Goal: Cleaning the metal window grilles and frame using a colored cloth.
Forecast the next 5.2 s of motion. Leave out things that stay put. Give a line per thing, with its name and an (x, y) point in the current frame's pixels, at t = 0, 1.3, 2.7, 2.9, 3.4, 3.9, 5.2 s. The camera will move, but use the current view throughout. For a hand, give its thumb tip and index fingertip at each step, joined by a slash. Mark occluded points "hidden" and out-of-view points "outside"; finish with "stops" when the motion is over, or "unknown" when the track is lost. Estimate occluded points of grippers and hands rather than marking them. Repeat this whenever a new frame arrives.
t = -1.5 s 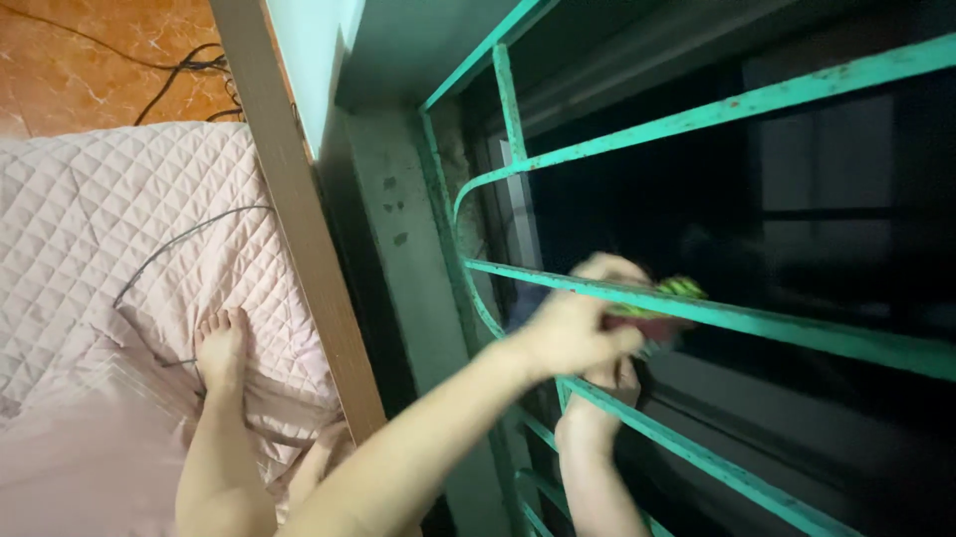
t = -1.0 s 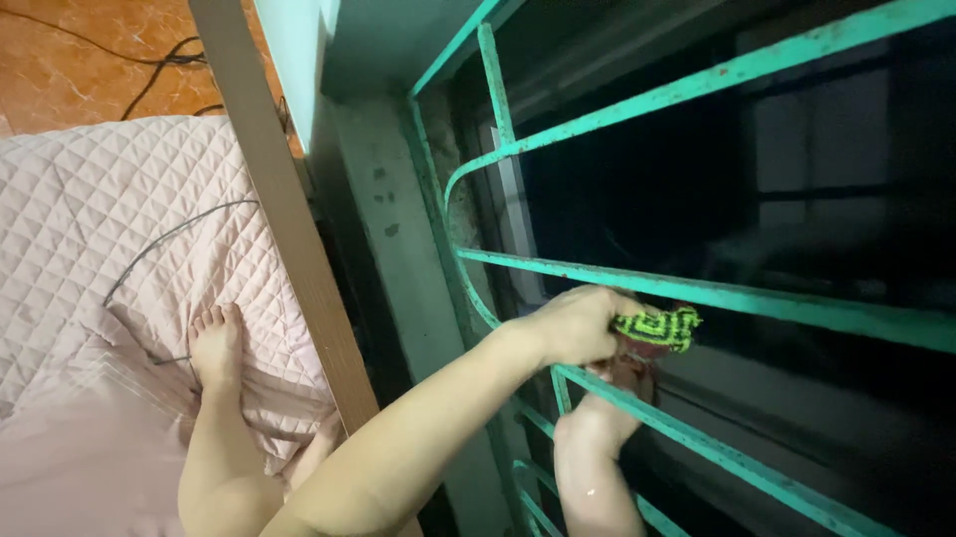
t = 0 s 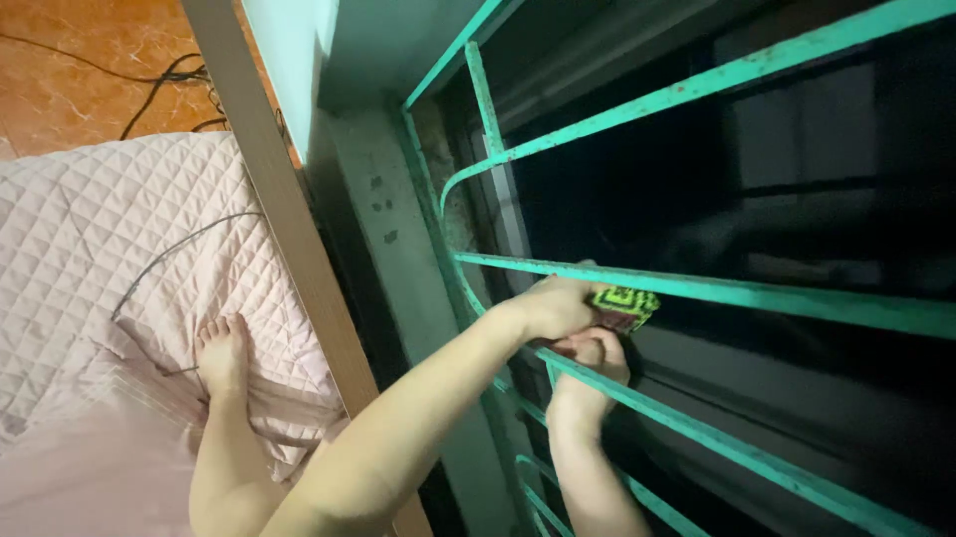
multicolored patterned cloth: (620, 309) (861, 334) (572, 291) (543, 289) (570, 241) (524, 212) (492, 202)
left hand: (598, 317)/(619, 296) (833, 362)/(819, 327) (566, 304)/(563, 293) (526, 295)/(530, 293) (594, 257)/(577, 241) (551, 204)/(526, 190) (508, 229)/(500, 193)
right hand: (585, 336)/(573, 332) (578, 312)/(567, 309) (583, 336)/(585, 325) (559, 333)/(555, 320) (573, 320)/(574, 306) (583, 324)/(576, 309) (571, 324)/(560, 314)

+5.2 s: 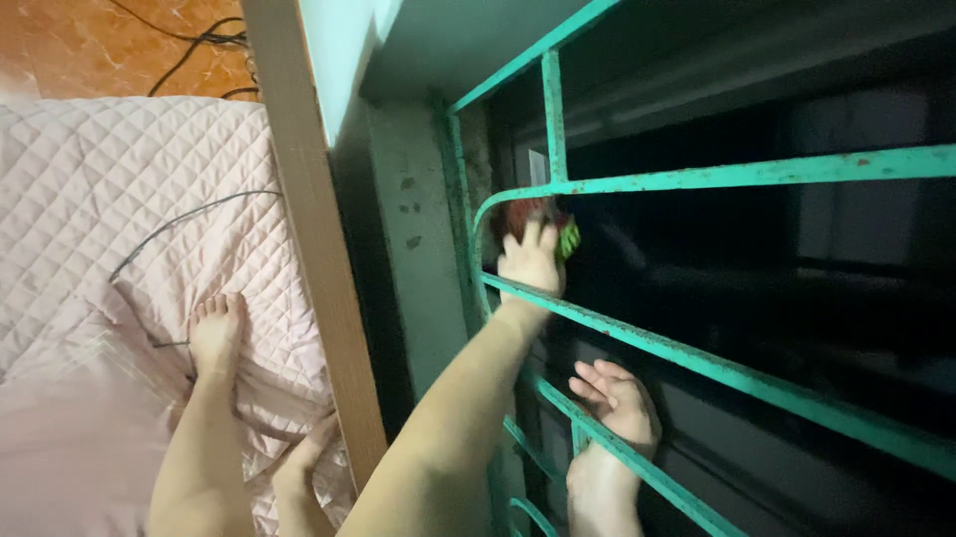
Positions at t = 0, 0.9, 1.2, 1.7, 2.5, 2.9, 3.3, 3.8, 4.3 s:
multicolored patterned cloth: (541, 230) (547, 207) (549, 198) (546, 179) (567, 329) (544, 351) (554, 293) (523, 352) (599, 318)
left hand: (553, 260)/(551, 222) (551, 252)/(550, 208) (562, 241)/(549, 190) (557, 228)/(553, 181) (553, 319)/(559, 312) (528, 350)/(534, 335) (548, 319)/(541, 284) (529, 377)/(514, 350) (543, 308)/(537, 291)
right hand: (616, 380)/(603, 365) (616, 378)/(601, 366) (620, 383)/(605, 370) (626, 384)/(612, 369) (624, 374)/(613, 356) (628, 370)/(615, 349) (637, 398)/(649, 364) (518, 395)/(571, 359) (568, 327)/(565, 312)

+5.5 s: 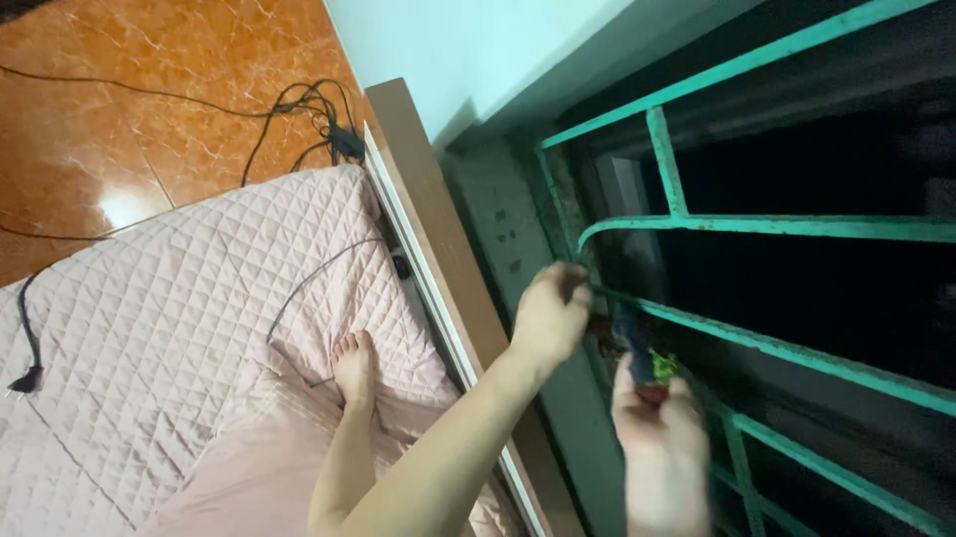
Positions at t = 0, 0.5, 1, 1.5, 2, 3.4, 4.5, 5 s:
multicolored patterned cloth: (639, 355) (618, 195) (563, 154) (620, 282) (591, 303) (558, 202) (635, 128) (658, 167)
left hand: (581, 289)/(580, 276) (583, 272)/(584, 264) (555, 249)/(562, 236) (554, 248)/(561, 238) (545, 270)/(545, 241) (573, 274)/(578, 233) (576, 281)/(607, 192) (573, 292)/(611, 217)
right hand: (673, 372)/(662, 354) (642, 213)/(647, 178) (569, 194)/(557, 149) (598, 297)/(599, 294) (589, 309)/(602, 289) (580, 222)/(569, 203) (630, 100)/(687, 119) (678, 164)/(651, 158)

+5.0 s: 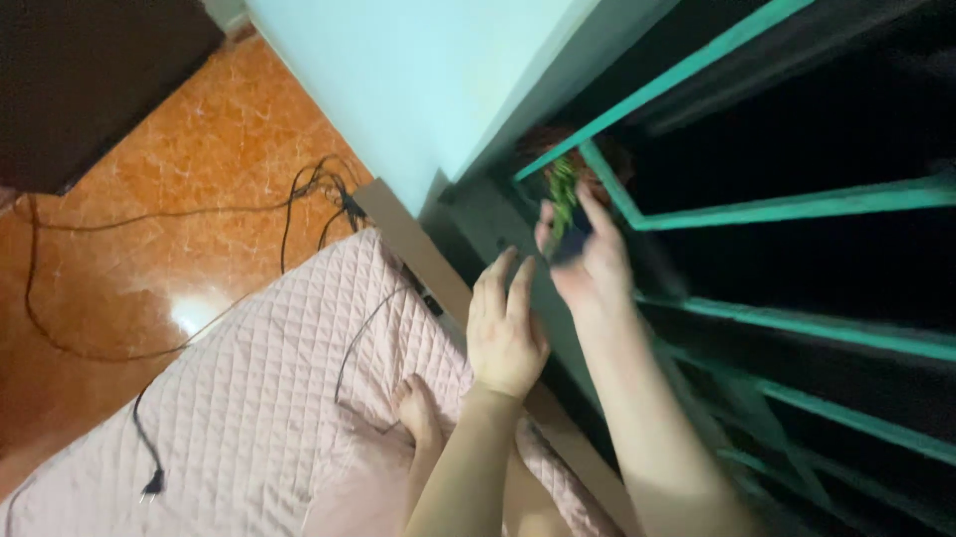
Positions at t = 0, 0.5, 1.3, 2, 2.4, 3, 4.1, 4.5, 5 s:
multicolored patterned cloth: (571, 194) (609, 201) (675, 316) (614, 283) (615, 273) (650, 368) (699, 323) (774, 349) outside
left hand: (527, 314)/(530, 259) (530, 314)/(532, 276) (585, 345)/(579, 328) (584, 350)/(578, 341) (585, 351)/(577, 344) (626, 367)/(620, 353) (711, 275)/(699, 270) (817, 322)/(754, 293) outside
right hand: (583, 188)/(565, 188) (653, 209)/(626, 198) (665, 330)/(680, 329) (629, 273)/(613, 273) (643, 280)/(620, 270) (680, 361)/(672, 348) (811, 448)/(805, 395) (818, 449)/(831, 392) outside

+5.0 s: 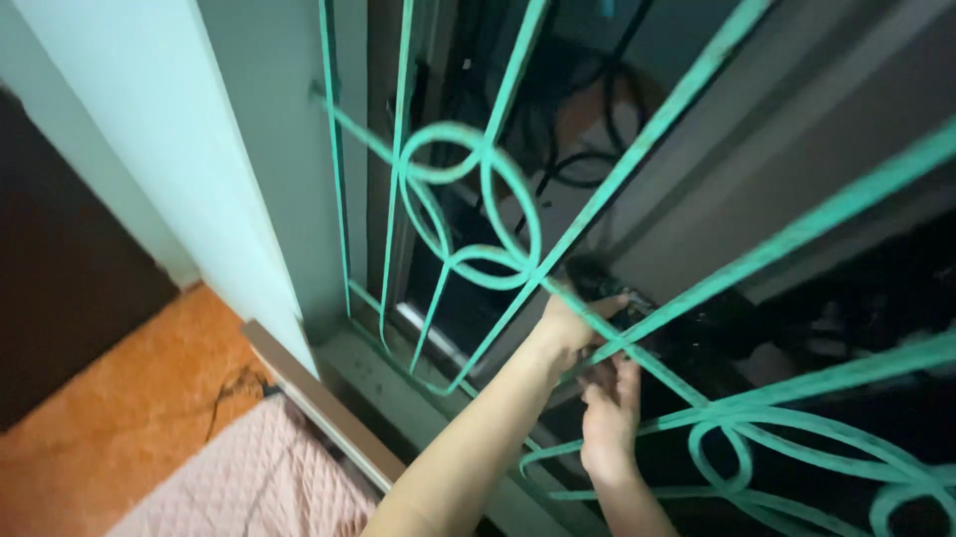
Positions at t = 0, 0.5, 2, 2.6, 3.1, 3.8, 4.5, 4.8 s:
multicolored patterned cloth: (600, 298) (550, 331) (355, 200) (256, 21) outside (293, 255) (271, 177) (247, 213)
left hand: (623, 303)/(600, 302) (552, 335)/(539, 311) (165, 101)/(301, 99) outside (205, 197)/outside (58, 99)/(75, 39) outside outside
right hand: (582, 379)/(607, 339) (591, 414)/(592, 389) (484, 119)/(464, 81) outside (377, 130)/outside (493, 76)/(463, 44) (490, 89)/(459, 23) (504, 105)/(459, 62)

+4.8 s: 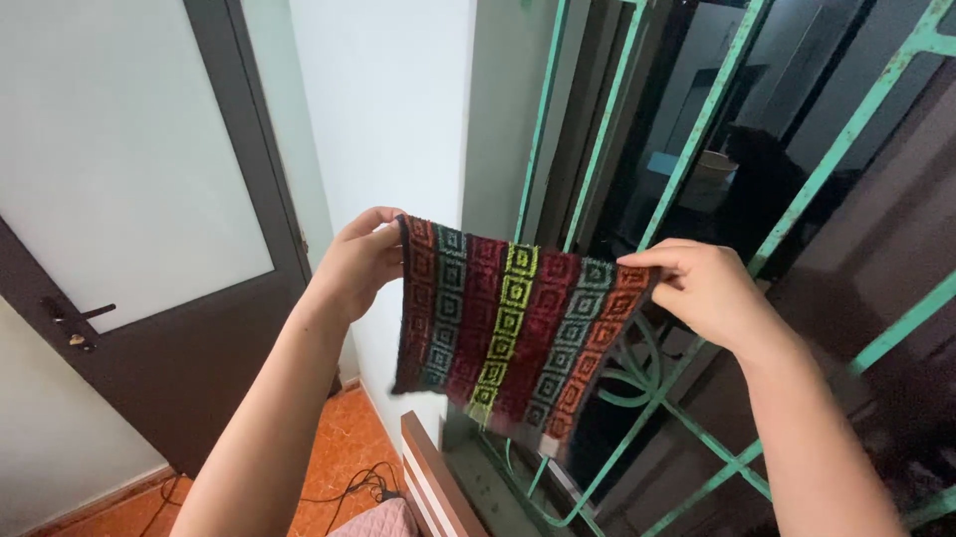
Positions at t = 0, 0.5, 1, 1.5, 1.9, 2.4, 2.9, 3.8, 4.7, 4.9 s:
multicolored patterned cloth: (511, 328) (519, 315) (549, 294) (530, 336) (553, 364) (541, 315) (702, 193) outside outside outside
left hand: (401, 219)/(408, 223) (405, 244)/(432, 250) (481, 252)/(506, 256) (539, 278)/(553, 300) (539, 375)/(554, 350) (521, 292)/(564, 279) (706, 219)/(671, 171) outside outside outside
right hand: (650, 288)/(626, 264) (633, 246)/(614, 252) (571, 256)/(563, 239) (613, 266)/(581, 240) (554, 293)/(539, 282) (589, 322)/(577, 301) (777, 237)/(897, 174) (834, 176)/(840, 143) (741, 106)/(856, 15) (720, 143)/(764, 93)

